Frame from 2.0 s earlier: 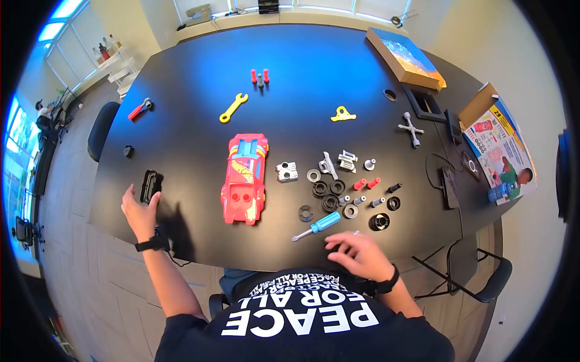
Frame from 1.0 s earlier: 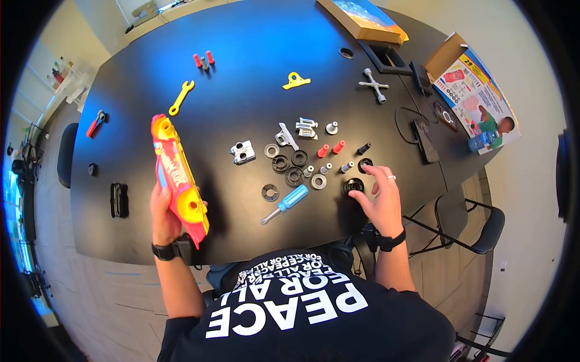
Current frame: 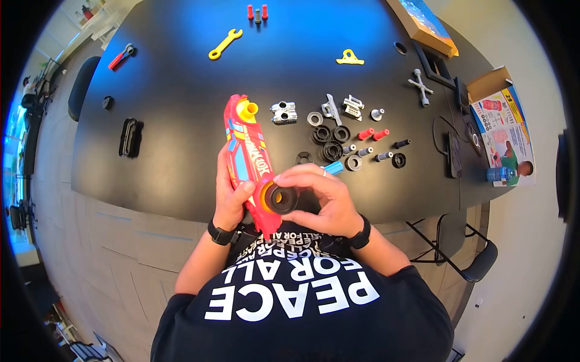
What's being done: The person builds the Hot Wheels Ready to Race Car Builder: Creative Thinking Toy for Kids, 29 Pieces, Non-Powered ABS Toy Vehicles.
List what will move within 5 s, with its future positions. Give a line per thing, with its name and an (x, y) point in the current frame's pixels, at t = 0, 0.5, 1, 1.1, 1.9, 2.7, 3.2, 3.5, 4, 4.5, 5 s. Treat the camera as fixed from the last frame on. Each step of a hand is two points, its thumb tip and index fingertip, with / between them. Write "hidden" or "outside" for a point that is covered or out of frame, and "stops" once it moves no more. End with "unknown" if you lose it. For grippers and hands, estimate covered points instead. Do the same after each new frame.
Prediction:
large black wheel: (282, 198) (261, 203) (261, 202) (261, 201) (262, 202) (263, 201) (263, 202) (262, 201) (277, 192) (279, 197) (278, 198)
black hubcap: (304, 159) (304, 159) (304, 159) (302, 163) hidden (303, 236) (300, 256) (303, 210) (304, 184) (307, 190) (319, 179)
blue toy screwdriver: (330, 170) (330, 170) (330, 170) (330, 170) (329, 187) (320, 188) stops
left hand: (250, 179)/(238, 137) (233, 184)/(239, 146) (231, 185)/(240, 146) (232, 183)/(239, 144) (231, 183)/(236, 142) (232, 183)/(238, 141) (233, 183)/(237, 142) (235, 183)/(238, 141) (249, 171)/(237, 131) (253, 176)/(239, 134) (251, 176)/(242, 138)
right hand: (285, 216)/(278, 182) (342, 176)/(348, 163) (311, 174)/(316, 157) (302, 174)/(304, 164) (303, 233)/(282, 222) (298, 246)/(288, 224) (318, 255)/(286, 248) (314, 221)/(293, 190) (317, 200)/(304, 165) (312, 207)/(301, 170) (326, 198)/(319, 155)

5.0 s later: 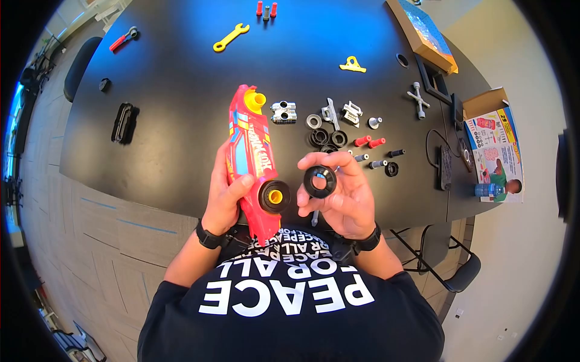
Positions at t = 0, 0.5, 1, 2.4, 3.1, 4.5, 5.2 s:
red toy car body: (254, 160) (250, 161) (249, 160) (248, 156) (255, 157) (237, 152) (240, 151)
large black wheel: (275, 196) (271, 198) (274, 202) (276, 196) (282, 197) (256, 181) (258, 183)
black hubcap: (320, 181) (297, 196) (279, 202) (280, 196) (285, 197) (256, 182) (259, 184)
left hand: (250, 172)/(242, 133) (241, 172)/(240, 129) (249, 181)/(236, 131) (262, 201)/(239, 136) (271, 201)/(243, 133) (244, 184)/(229, 137) (246, 184)/(228, 134)
right hand: (326, 200)/(323, 157) (295, 215)/(304, 170) (281, 219)/(280, 185) (278, 212)/(279, 181) (276, 216)/(286, 182) (353, 178)/(358, 170) (402, 149)/(406, 141)

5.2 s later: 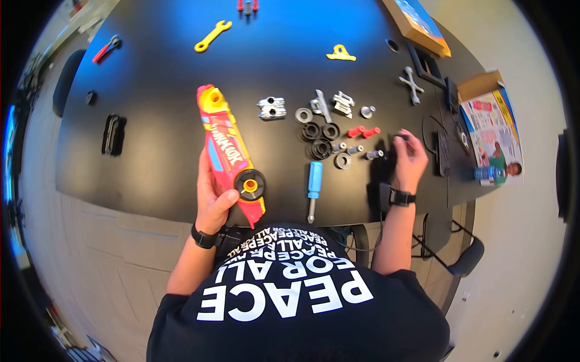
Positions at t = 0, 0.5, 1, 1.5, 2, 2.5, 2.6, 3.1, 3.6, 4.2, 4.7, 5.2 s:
red toy car body: (228, 154) (239, 155) stops
large black wheel: (249, 185) (259, 186) stops
black hubcap: (250, 186) (260, 187) stops
blue toy screwdriver: (314, 188) (314, 188) (314, 188) (305, 190) (287, 192) (278, 209) (285, 209) (269, 192) (275, 198) (286, 195) (294, 192) (293, 193)
black bolt: (401, 137) (286, 192) (260, 187) (261, 187) (260, 192) (236, 218) (240, 216) (250, 201) (256, 201) hidden hidden hidden
left hand: (236, 188)/(215, 137) (248, 188)/(219, 131) stops
right hand: (397, 137)/(401, 129) (278, 197)/(283, 179) (317, 195)/(322, 170) (303, 194)/(310, 150) (292, 199)/(290, 173) (285, 229)/(276, 222) (293, 218)/(302, 202) (298, 216)/(294, 202) (290, 218)/(290, 203) (293, 200)/(291, 186) (292, 206)/(291, 191) (288, 205)/(286, 192)

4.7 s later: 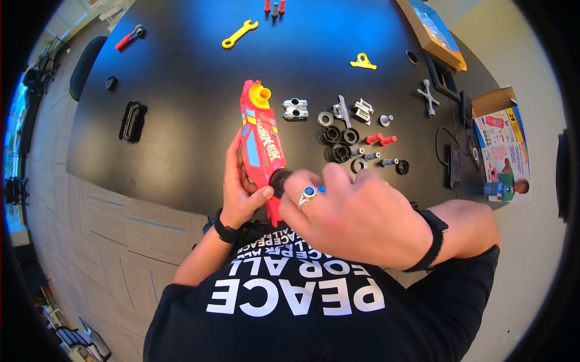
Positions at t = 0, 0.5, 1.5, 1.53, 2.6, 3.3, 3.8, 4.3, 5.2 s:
red toy car body: (263, 150) (264, 150) (265, 151) (263, 151) (282, 179) (252, 190) (269, 193) (273, 194) (268, 183)
blue toy screwdriver: (319, 190) (318, 191) (301, 190) (304, 189) (361, 185) (342, 174) (346, 185) (345, 179) (423, 182)
large black wheel: (340, 152) (340, 152) (340, 152) (340, 152) (340, 152) (337, 173) (326, 197) (319, 196) (301, 185)
right hand: (316, 203)/(317, 188) (312, 202)/(311, 189) (330, 205)/(327, 188) (335, 203)/(331, 182) (329, 195)/(336, 171) (333, 182)/(337, 160) (320, 200)/(329, 180) (317, 187)/(339, 179) (412, 164)/(414, 165)

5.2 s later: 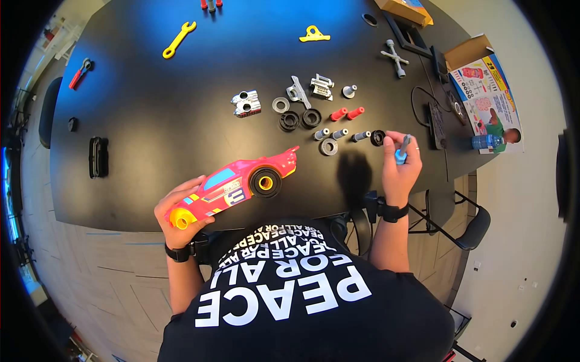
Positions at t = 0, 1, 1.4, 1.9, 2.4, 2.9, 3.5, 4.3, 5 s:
blue toy screwdriver: (401, 152) (292, 146) (411, 123) (397, 144) (401, 155) (295, 184) (286, 167) (287, 191) (337, 166)
large black wheel: (266, 183) (262, 195) (264, 195) (264, 193) (265, 192) (263, 192) (266, 189) (263, 194) (272, 192)
black hubcap: (378, 138) (378, 138) (378, 138) (380, 140) (378, 158) (270, 196) (265, 186) (263, 196) (276, 193)
small black wheel: (289, 121) (285, 132) stops
left hand: (215, 218)/(197, 184) (207, 225)/(187, 201) (207, 224)/(189, 198) (207, 222)/(189, 198) (208, 222)/(189, 199) (208, 224)/(190, 201) (209, 222)/(190, 202) (210, 223)/(193, 202) (215, 217)/(192, 197)
right hand: (386, 135)/(388, 135) (282, 148)/(279, 128) (387, 118)/(396, 104) (377, 145)/(385, 132) (381, 153)/(380, 144) (275, 194)/(265, 181) (268, 175)/(262, 164) (271, 201)/(258, 183) (297, 188)/(297, 153)

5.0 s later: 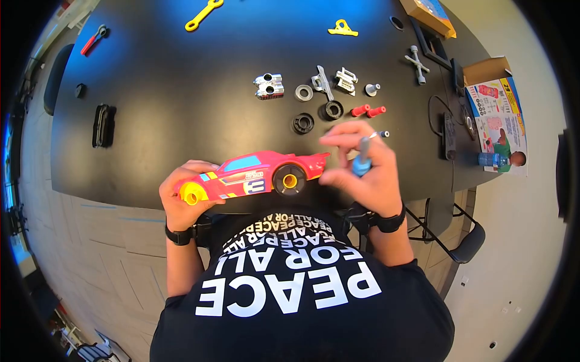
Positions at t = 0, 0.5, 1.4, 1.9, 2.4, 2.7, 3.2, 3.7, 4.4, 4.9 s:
red toy car body: (247, 176) (243, 175) (251, 185) (255, 185) (252, 183) (252, 179) (255, 181) (263, 180) (265, 180) hidden
blue toy screwdriver: (362, 160) (377, 156) (350, 182) (358, 180) (363, 173) (352, 173) (340, 176) (336, 184) stops
large black wheel: (289, 179) (281, 178) (297, 177) (300, 176) (296, 166) (295, 163) hidden hidden hidden hidden
black hubcap: (290, 181) (281, 180) (298, 177) (301, 176) (297, 166) (297, 162) hidden hidden hidden hidden
gray bolt: (360, 129) (360, 129) (314, 180) (316, 170) (304, 168) (304, 165) (302, 166) (305, 169) stops
left hand: (225, 199)/(203, 176) (221, 197)/(199, 176) (232, 218)/(205, 198) (232, 217)/(208, 202) (231, 214)/(209, 206) (236, 215)/(217, 209) (240, 218)/(238, 216) (246, 221)/(248, 220) (248, 221)/(249, 220) unknown
right hand: (319, 177)/(324, 142) (361, 151)/(361, 135) (321, 179)/(316, 169) (320, 174)/(323, 157) (343, 181)/(337, 162) (348, 182)/(346, 149) (343, 184)/(340, 164) (332, 189)/(340, 166) (336, 182)/(341, 157) (333, 186)/(340, 156)

